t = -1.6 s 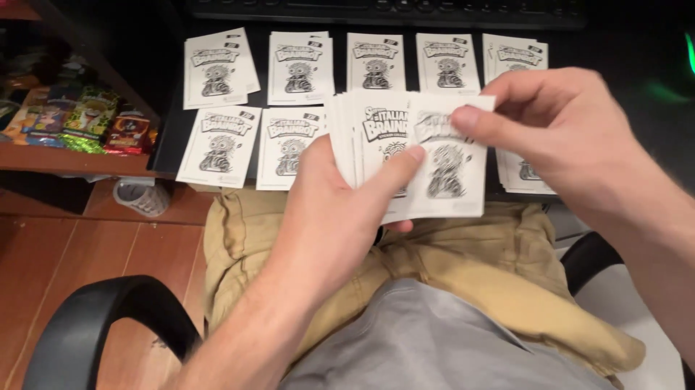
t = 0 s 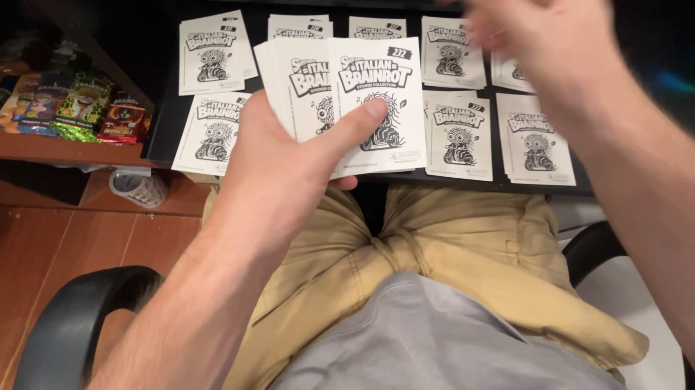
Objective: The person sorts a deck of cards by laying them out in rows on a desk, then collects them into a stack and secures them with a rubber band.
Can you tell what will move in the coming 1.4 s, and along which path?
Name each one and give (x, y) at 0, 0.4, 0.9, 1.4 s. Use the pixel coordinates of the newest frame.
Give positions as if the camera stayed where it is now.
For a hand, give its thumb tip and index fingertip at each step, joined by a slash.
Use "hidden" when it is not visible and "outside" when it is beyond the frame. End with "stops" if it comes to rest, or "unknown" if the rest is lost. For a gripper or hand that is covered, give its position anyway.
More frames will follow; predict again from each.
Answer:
deck of white Italian Brainrot cards: (320, 103) (255, 108) (271, 111) (270, 108)
white Italian Brainrot card: (378, 103) (424, 75) (451, 143) (451, 143)
white Italian Brainrot card: hidden (290, 110) (321, 114) (378, 51)
left hand: (380, 103)/(366, 87) (310, 100)/(312, 84) (329, 109)/(320, 85) (297, 91)/(310, 76)
right hand: (446, 9)/(449, 39) (441, 42)/(453, 34) (353, 84)/(375, 96) (390, 46)/(414, 51)

